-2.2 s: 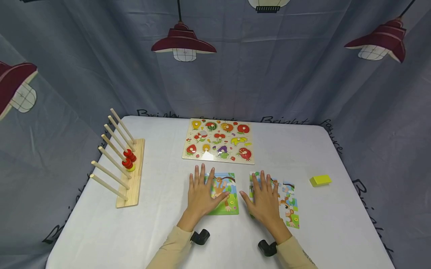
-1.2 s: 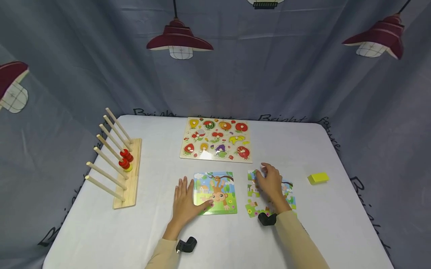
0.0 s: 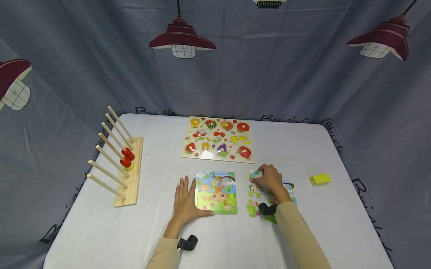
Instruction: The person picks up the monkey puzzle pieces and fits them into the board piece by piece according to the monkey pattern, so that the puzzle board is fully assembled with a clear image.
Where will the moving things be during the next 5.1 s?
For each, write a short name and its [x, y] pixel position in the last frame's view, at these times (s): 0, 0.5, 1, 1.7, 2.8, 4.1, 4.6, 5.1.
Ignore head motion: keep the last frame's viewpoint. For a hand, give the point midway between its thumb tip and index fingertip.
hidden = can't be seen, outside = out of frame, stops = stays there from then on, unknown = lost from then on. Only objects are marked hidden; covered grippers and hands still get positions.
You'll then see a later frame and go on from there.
sky and leaf corner puzzle piece: [255, 176] [255, 175] [254, 175] [239, 179] [205, 179] stops
right hand: [260, 176] [260, 176] [260, 173] [246, 175] [213, 176] [206, 191] stops

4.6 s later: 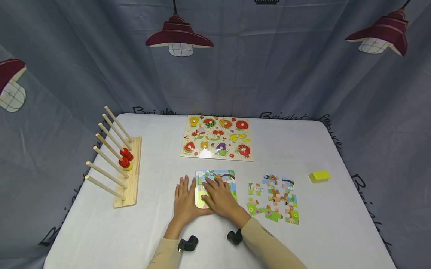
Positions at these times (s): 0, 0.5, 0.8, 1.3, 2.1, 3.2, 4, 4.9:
right hand: [206, 190] [206, 190] [210, 186] [240, 175] [285, 172] [277, 179] [276, 180] [280, 177]

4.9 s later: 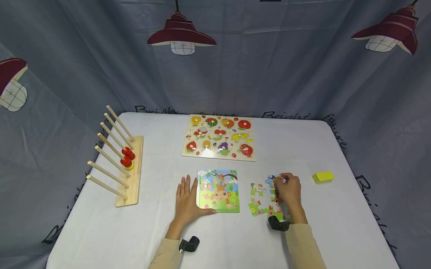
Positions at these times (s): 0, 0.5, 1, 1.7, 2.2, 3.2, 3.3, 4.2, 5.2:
branch and monkey tail puzzle piece: [275, 180] [269, 177] [236, 176] [216, 178] stops
right hand: [283, 178] [279, 173] [245, 172] [225, 175] [224, 176] [216, 188] [214, 191] [210, 193] [211, 194]

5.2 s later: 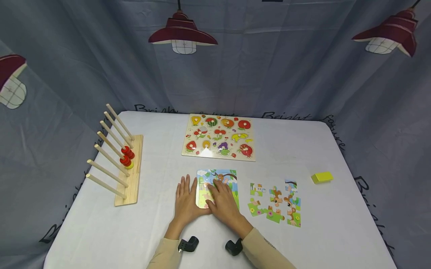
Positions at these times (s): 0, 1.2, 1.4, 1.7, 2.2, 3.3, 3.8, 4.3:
sky and branch tip corner puzzle piece: [291, 186] [291, 186] [291, 186] [292, 184] [293, 184] [291, 185] [283, 185] [253, 180]
right hand: [211, 194] [288, 178] [293, 178] [295, 178] [297, 179] [297, 183] [292, 178] [260, 174]

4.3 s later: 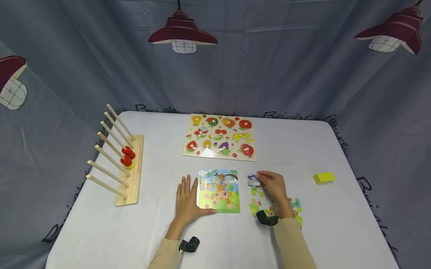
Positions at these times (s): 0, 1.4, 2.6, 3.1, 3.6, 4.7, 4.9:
sky and branch tip corner puzzle piece: [254, 180] [230, 178] [230, 177] [230, 177] hidden [230, 177] [230, 177]
right hand: [261, 174] [237, 172] [226, 190] [226, 190] unknown

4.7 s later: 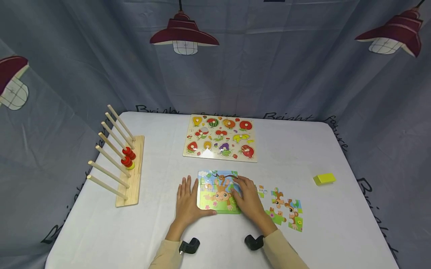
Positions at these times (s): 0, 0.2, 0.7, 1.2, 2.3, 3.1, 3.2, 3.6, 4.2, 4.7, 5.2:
green edge puzzle piece with monkey hand: [260, 191] [260, 191] [260, 191] [260, 191] [258, 190] [258, 191] [257, 191] [240, 193] [220, 191] [208, 191] [207, 190]
right hand: [237, 186] [245, 185] [269, 185] [270, 188] [266, 192] [266, 192] [265, 191] [251, 192] [228, 195] [216, 192] [214, 188]

